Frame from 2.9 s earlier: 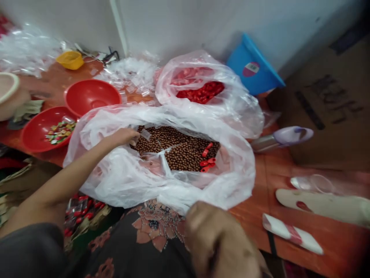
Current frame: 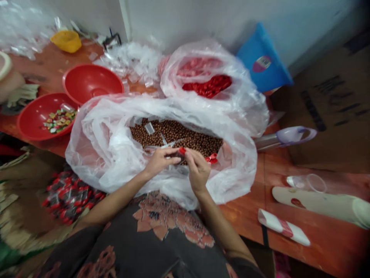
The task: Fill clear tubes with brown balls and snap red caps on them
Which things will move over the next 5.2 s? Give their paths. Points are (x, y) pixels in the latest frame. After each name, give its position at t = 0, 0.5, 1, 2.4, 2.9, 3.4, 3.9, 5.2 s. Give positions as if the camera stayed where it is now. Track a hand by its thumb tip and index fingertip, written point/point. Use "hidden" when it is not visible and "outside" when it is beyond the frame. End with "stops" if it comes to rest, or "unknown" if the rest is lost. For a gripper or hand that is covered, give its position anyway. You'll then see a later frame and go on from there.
clear plastic tube: (176, 157) (174, 163) (172, 165) (156, 166) stops
red cap: (182, 151) (177, 156) (176, 158) (154, 161) stops
clear plastic tube: (150, 129) (150, 129) (150, 129) (147, 128) (169, 140) (178, 135) (179, 134) (178, 155)
red cap: hidden hidden hidden (206, 163) (207, 161) (206, 162) (206, 163) (188, 152)
left hand: (180, 163)/(183, 153) (176, 150)/(180, 151) (172, 148)/(180, 147) (151, 131)/(148, 126) (170, 141)/(169, 140) (182, 138)/(183, 136) (180, 138)/(178, 133) (180, 160)/(181, 153)
right hand: (186, 159)/(182, 153) (173, 166)/(180, 150) (177, 167)/(184, 154) (169, 177)/(169, 163) (201, 160)/(202, 154) (199, 161)/(198, 156) (203, 164)/(203, 158) (191, 156)/(186, 150)

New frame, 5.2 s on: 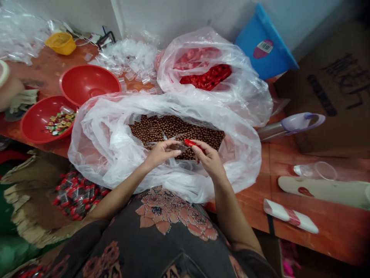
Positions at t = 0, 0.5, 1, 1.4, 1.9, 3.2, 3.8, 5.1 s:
clear plastic tube: (179, 147) (185, 153) (180, 155) (177, 154) (183, 160) (165, 168) (163, 161) (163, 161)
red cap: (190, 143) (198, 142) (184, 147) (181, 149) (181, 149) (166, 160) (162, 154) (162, 154)
clear plastic tube: hidden hidden hidden hidden hidden hidden (145, 117) (177, 128)
red cap: hidden hidden hidden hidden (213, 160) (213, 160) (211, 157) (203, 155)
left hand: (181, 152)/(183, 145) (183, 158)/(185, 150) (186, 161)/(189, 154) (182, 160)/(186, 154) (184, 160)/(183, 155) (160, 134)/(161, 139) (141, 124)/(147, 118) (181, 132)/(180, 127)
right hand: (193, 147)/(188, 142) (204, 141)/(193, 144) (187, 152)/(185, 144) (185, 158)/(180, 146) (178, 162)/(180, 147) (162, 176)/(166, 155) (209, 158)/(207, 154) (197, 154)/(200, 154)

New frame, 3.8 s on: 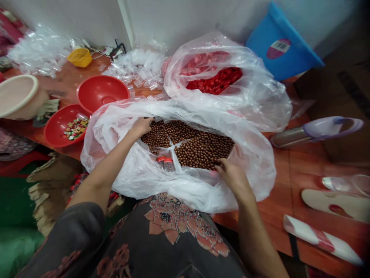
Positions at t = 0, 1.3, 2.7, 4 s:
clear plastic tube: (152, 122) (184, 133) (184, 159) (183, 165)
red cap: (220, 164) (210, 163) (189, 154) (184, 157)
left hand: (149, 129)/(154, 123) (188, 137)/(187, 132) (185, 164)/(189, 156) (180, 147)/(190, 152)
right hand: (218, 165)/(216, 161) (205, 161)/(208, 161) (192, 159)/(185, 150) (179, 170)/(180, 151)

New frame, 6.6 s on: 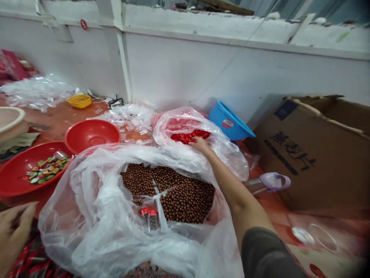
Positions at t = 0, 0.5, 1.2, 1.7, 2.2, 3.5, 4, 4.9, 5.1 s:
bunch of red caps: (194, 138) (182, 138) (192, 131) (178, 189) (180, 197) stops
clear plastic tube: hidden hidden (155, 181) (143, 186) (143, 192) (160, 186) (163, 192) (167, 205) (167, 206)
red cap: hidden hidden hidden hidden hidden (193, 219) (184, 210) (175, 203) (175, 204)
right hand: (190, 143)/(191, 138) (175, 142)/(176, 137) (193, 134)/(194, 127) (175, 194)/(177, 179) (190, 205)/(186, 198) (195, 201)/(198, 199) (185, 214)/(182, 205) (179, 209)/(175, 197) (180, 210)/(175, 199)

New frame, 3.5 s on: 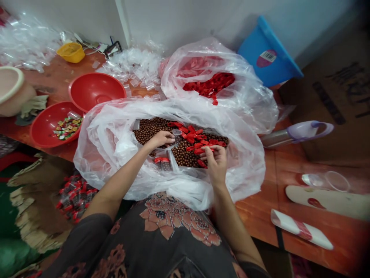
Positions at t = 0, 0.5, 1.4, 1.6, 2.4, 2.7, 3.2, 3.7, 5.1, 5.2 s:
clear plastic tube: (171, 139) (174, 142) (178, 152) (178, 153) (182, 154) (182, 156) (178, 157) (167, 156) (171, 161) (171, 161)
red cap: (203, 163) (195, 157) (186, 149) (187, 150) (201, 146) (191, 151) (188, 161) hidden (180, 159) (180, 159)
left hand: (174, 141)/(176, 140) (174, 144)/(174, 137) (182, 156)/(184, 148) (182, 156)/(185, 149) (183, 156)/(187, 149) (184, 162)/(187, 151) (183, 162)/(186, 151) (171, 159)/(172, 150) (176, 166)/(181, 158) (176, 166)/(181, 158)
right hand: (207, 148)/(209, 148) (195, 160)/(192, 154) (190, 155)/(186, 145) (191, 155)/(186, 147) (202, 150)/(198, 142) (195, 151)/(190, 145) (192, 153)/(188, 150) (182, 167)/(177, 159) (187, 164)/(179, 156) (185, 165)/(178, 157)

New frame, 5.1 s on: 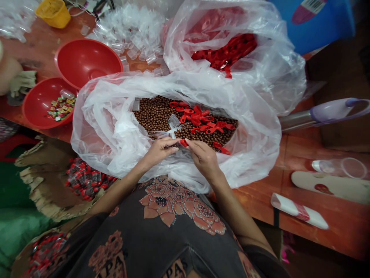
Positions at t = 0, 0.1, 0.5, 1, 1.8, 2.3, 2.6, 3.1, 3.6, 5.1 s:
clear plastic tube: (173, 144) (174, 144) (180, 150) (174, 153) (177, 157) (167, 161) (166, 156) stops
red cap: (183, 143) (183, 143) (183, 141) (181, 145) (178, 149) (167, 152) (169, 148) stops
clear plastic tube: (173, 121) (173, 121) (173, 121) (173, 121) (173, 121) (173, 119) (156, 122) (166, 121) (169, 118) (178, 121)
left hand: (179, 149)/(184, 141) (178, 149)/(184, 142) (181, 150)/(182, 140) (175, 138)/(186, 139) (176, 141)/(187, 144) (173, 124)/(181, 120) (158, 124)/(158, 120) (171, 120)/(168, 119) (176, 116)/(170, 117) (180, 126)/(178, 115)
right hand: (190, 148)/(182, 139) (189, 149)/(181, 140) (178, 153)/(181, 136) (187, 148)/(189, 138) (174, 161)/(176, 143) (165, 169)/(168, 149) (190, 144)/(186, 137) (204, 143)/(207, 139) (204, 147)/(198, 138) (210, 151)/(205, 146)

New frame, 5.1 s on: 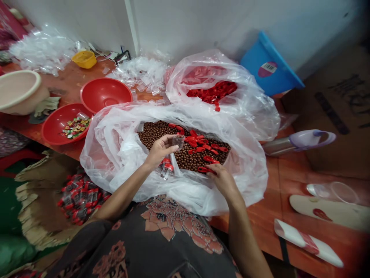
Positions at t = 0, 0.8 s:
clear plastic tube: (178, 142) (182, 152)
red cap: (205, 170) (200, 151)
left hand: (179, 146)/(178, 137) (183, 157)/(185, 148)
right hand: (208, 170)/(203, 166) (201, 152)/(198, 150)

